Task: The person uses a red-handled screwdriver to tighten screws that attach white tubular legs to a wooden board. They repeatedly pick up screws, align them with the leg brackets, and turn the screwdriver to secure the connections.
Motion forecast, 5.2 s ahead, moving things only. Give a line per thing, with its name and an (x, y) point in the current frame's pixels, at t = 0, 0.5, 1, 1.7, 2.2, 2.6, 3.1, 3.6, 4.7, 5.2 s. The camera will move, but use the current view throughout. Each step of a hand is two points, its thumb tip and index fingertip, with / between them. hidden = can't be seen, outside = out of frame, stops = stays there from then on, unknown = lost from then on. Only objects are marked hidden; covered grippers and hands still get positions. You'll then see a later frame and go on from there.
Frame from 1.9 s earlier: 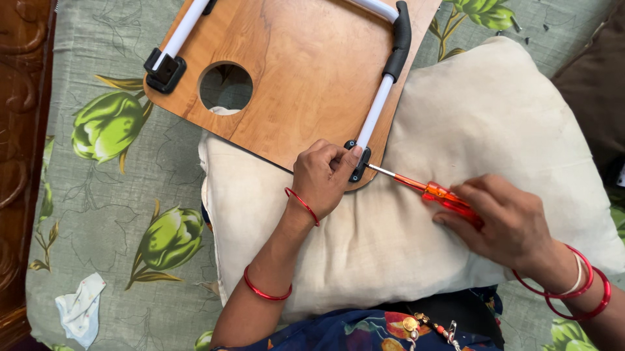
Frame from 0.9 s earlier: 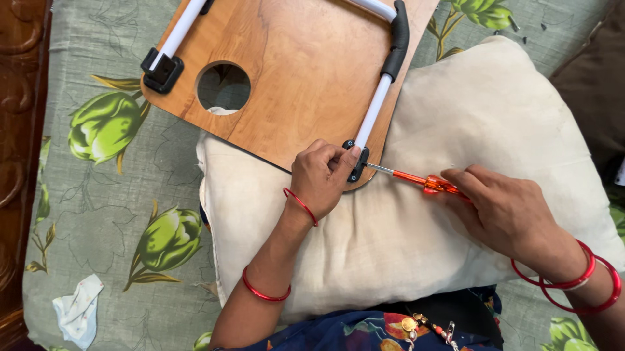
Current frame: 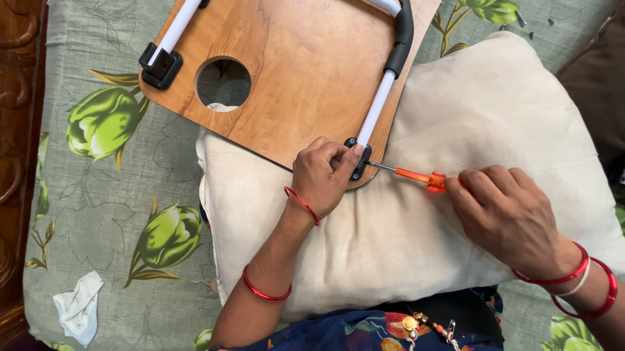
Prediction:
right hand: (453, 193)/(451, 178) (443, 210)/(442, 184) (442, 201)/(442, 179) (447, 204)/(444, 179) (437, 204)/(440, 183) (451, 198)/(440, 178) (447, 208)/(443, 187) (444, 202)/(452, 186) (447, 204)/(449, 190) (445, 201)/(448, 174)

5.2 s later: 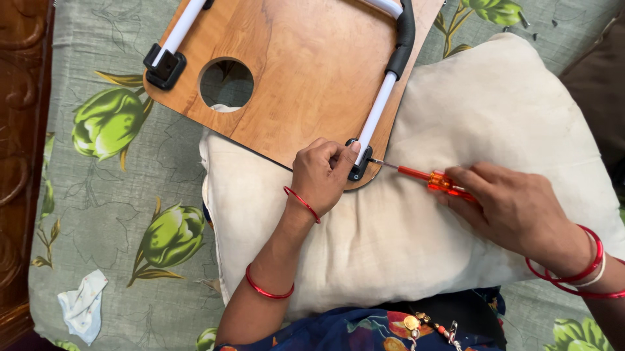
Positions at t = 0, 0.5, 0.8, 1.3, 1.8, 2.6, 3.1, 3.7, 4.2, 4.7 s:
red-handled screwdriver: (439, 181) (463, 170) (546, 104) (566, 1) outside outside (447, 139) stops
small dark screw: hidden hidden hidden hidden outside outside (351, 134) (349, 130) (351, 132) (344, 129)
left hand: (358, 145)/(347, 161) (354, 141)/(346, 152) (356, 142)/(348, 147) (357, 131)/(352, 131) (360, 130)/(354, 132) (358, 126)/(353, 130) (330, 123)/(348, 111) (340, 131)/(347, 123) (340, 131)/(346, 124) (335, 128)/(339, 120)
right hand: (447, 201)/(450, 174) (474, 196)/(479, 164) (555, 131)/(568, 107) (569, 14)/(578, 9) outside (595, 9)/outside (473, 146)/(461, 135) (477, 151)/(468, 137) (477, 152)/(467, 138) (474, 149)/(473, 133)

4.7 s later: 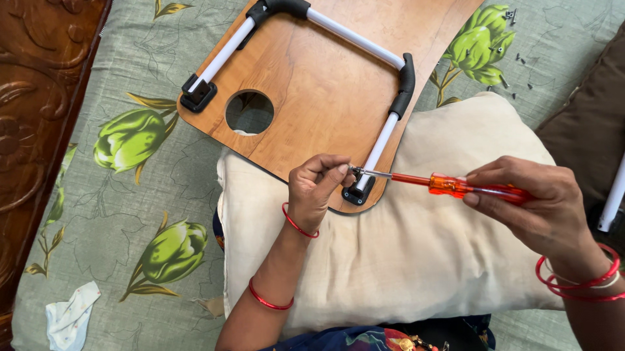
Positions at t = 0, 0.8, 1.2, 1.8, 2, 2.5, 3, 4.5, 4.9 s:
red-handled screwdriver: (445, 184) (448, 178) (440, 183) (442, 176) (445, 162) (424, 155) (462, 149) (441, 107) (459, 103)
wooden lap table with white tubular leg: (342, 55) (342, 55) (342, 55) (342, 55) (342, 55) (342, 55) (342, 55) (342, 89) (343, 101)
small dark screw: (353, 170) (353, 162) (350, 169) (348, 163) (350, 166) (348, 167) (365, 170) (336, 137) (344, 131)
left hand: (344, 167)/(348, 161) (336, 167)/(341, 160) (340, 167)/(345, 162) (339, 165)/(343, 160) (346, 166)/(349, 160) (336, 161)/(341, 156) (348, 175)/(348, 171) (223, 151)/(195, 144) (197, 150)/(159, 125)
right hand: (468, 198)/(467, 185) (471, 186)/(476, 180) (462, 193)/(470, 185) (479, 188)/(481, 177) (492, 163)/(497, 151) (447, 154)/(466, 116) (498, 140)/(521, 113) (502, 89)/(491, 80) (526, 97)/(501, 98)

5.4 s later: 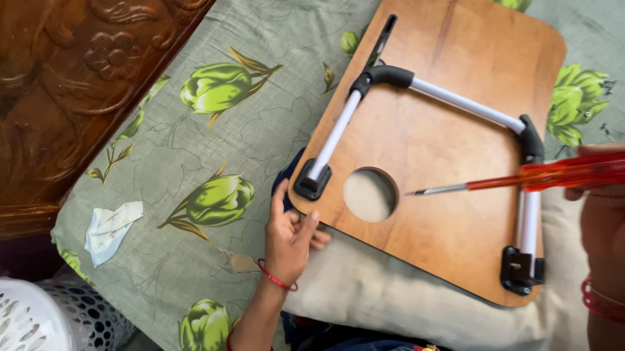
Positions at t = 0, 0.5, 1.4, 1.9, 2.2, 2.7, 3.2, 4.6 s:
red-handled screwdriver: (537, 177) (445, 158) (461, 188) (478, 199) (479, 201) (485, 204) stops
wooden lap table with white tubular leg: (444, 138) (444, 139) (436, 126) stops
small dark screw: (414, 193) (348, 193) (372, 211) (387, 224) (386, 226) (388, 230) (385, 234) (389, 229)
left hand: (314, 215)/(288, 184) (296, 179)/(303, 160) (329, 196)/(297, 164) (339, 199)/(316, 169) (337, 196)/(310, 169) (324, 197)/(305, 169) (320, 189)/(302, 166) (328, 204)/(320, 172)
right hand: outside/(587, 173) (488, 148)/(506, 99) (523, 170)/(502, 164) (546, 180)/(525, 174) (545, 180)/(524, 175) (548, 184)/(528, 179) stops

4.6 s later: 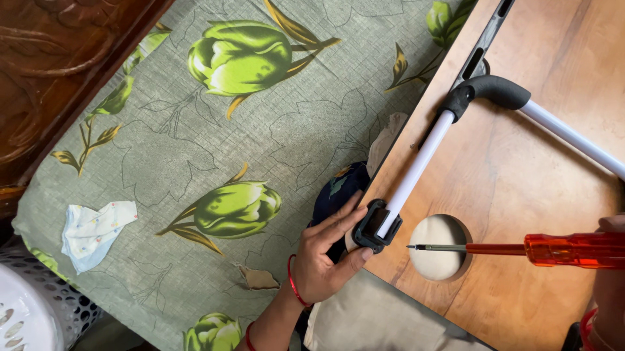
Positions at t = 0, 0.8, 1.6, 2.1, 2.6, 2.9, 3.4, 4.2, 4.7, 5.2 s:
red-handled screwdriver: (543, 250) (541, 248) (539, 240) (535, 242) (530, 241) (520, 250) (503, 259) (497, 263) (489, 275) (473, 286)
small dark screw: (414, 247) (412, 246) (411, 238) (407, 239) (406, 239) (395, 249) (372, 243) (373, 239) (372, 245) hidden
left hand: (368, 251)/(362, 206) (371, 248)/(366, 209) (368, 233)/(383, 196) (363, 241)/(378, 199) (362, 241)/(378, 200) (360, 241)/(377, 200) (356, 239)/(375, 197) (361, 236)/(377, 196) (358, 233)/(377, 193) (350, 219)/(369, 179)
right hand: outside/(610, 244) outside/(606, 244) outside/(604, 240) outside/(606, 240) outside/(600, 242) (622, 261)/(592, 243) (588, 295)/(541, 246) (560, 290)/(529, 242) (596, 301)/(569, 251) (494, 272)/(510, 261)

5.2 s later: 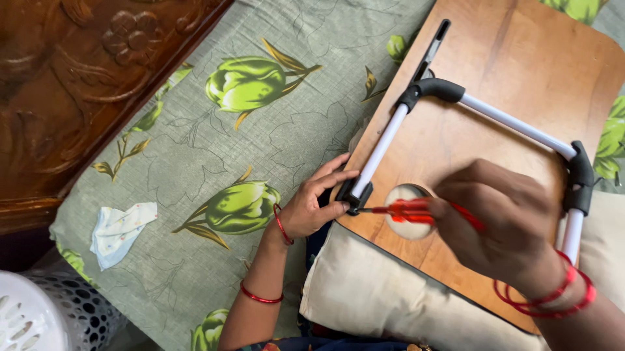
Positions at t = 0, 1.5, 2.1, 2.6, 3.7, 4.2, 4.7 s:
red-handled screwdriver: (420, 211) (389, 195) (402, 203) (404, 210) (414, 221) (403, 200) hidden
left hand: (343, 209)/(356, 174) (328, 193)/(335, 168) (326, 180)/(332, 164) (325, 181)/(338, 156) (327, 211)/(337, 168) (358, 218)/(359, 181) (337, 210)/(353, 175)
right hand: (432, 197)/(441, 186) (397, 216)/(419, 192) (385, 210)/(416, 185) (406, 205)/(417, 174) (439, 249)/(407, 227) (390, 220)/(425, 198) (407, 215)/(411, 202)

